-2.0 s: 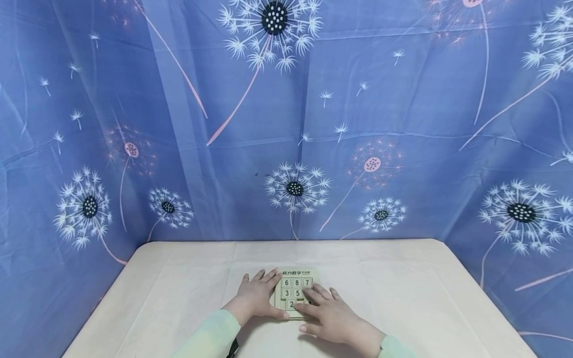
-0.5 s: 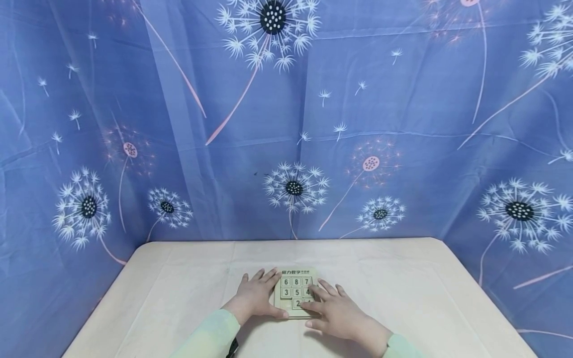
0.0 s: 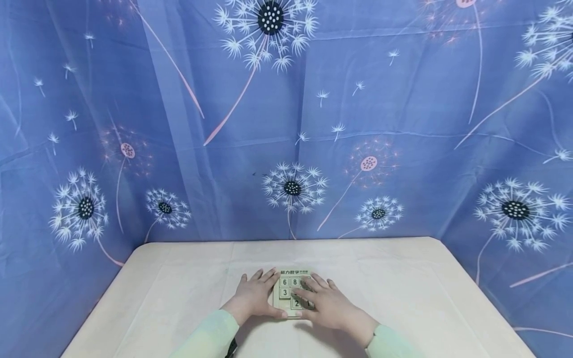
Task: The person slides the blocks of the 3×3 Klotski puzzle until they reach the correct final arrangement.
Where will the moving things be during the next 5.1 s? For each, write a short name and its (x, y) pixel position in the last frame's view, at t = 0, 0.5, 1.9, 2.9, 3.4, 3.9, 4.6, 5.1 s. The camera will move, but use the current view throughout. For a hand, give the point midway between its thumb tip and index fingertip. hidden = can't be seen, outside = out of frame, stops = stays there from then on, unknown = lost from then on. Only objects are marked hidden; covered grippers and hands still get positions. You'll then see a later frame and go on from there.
number 3 tile: (285, 292) (285, 293) (285, 300) stops

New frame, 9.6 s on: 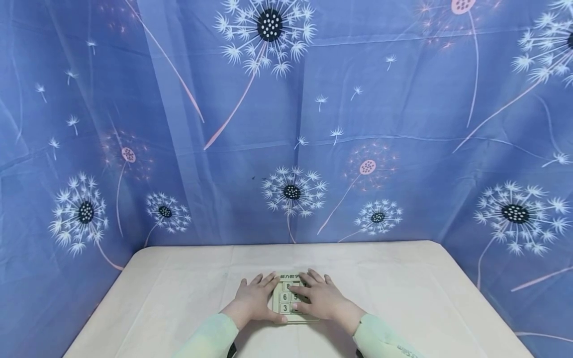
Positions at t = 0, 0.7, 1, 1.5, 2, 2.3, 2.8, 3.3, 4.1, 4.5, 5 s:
right hand: (294, 298) (290, 297) (290, 297) (301, 292) (311, 294) (311, 294) (312, 295) (310, 295) (304, 295) stops

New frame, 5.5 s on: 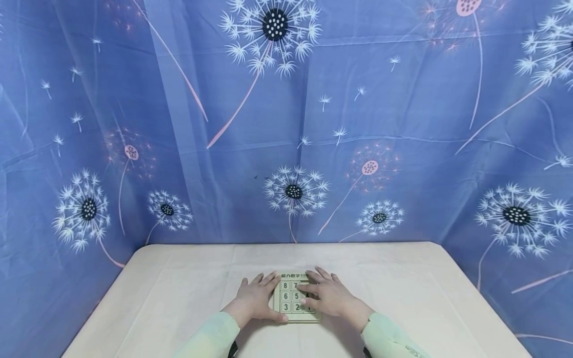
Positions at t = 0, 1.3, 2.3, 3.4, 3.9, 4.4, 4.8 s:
right hand: (302, 295) (314, 304) (315, 309) unknown

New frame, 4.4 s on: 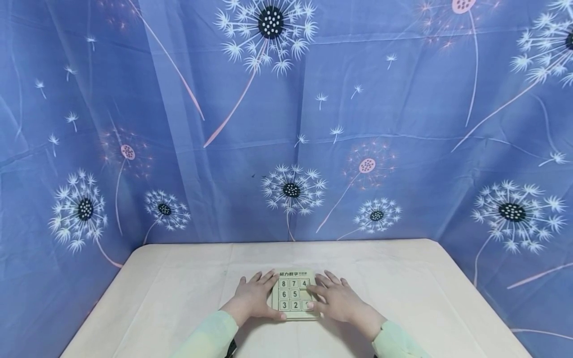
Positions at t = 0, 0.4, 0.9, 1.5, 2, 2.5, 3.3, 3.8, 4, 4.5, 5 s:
number 1 tile: (306, 305) (306, 305) (306, 305) (307, 305) (306, 303) (305, 299) (306, 295) stops
right hand: (310, 296) (313, 298) (314, 314) (313, 321) (311, 318) (311, 314) (310, 308) (309, 308) (307, 312) (302, 319) (304, 321)

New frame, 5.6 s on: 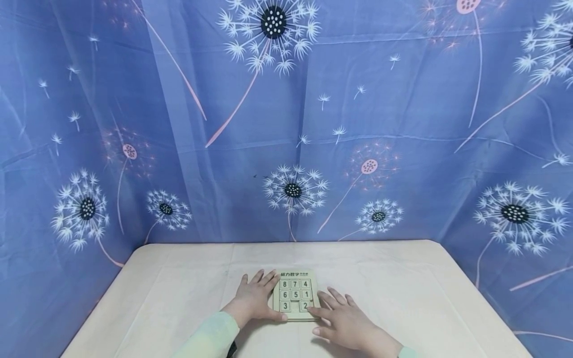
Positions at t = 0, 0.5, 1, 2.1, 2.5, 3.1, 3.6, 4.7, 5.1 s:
right hand: (313, 321) (315, 321) (315, 319) (293, 322) (295, 322) (301, 320) (304, 321) (291, 307) (291, 309)

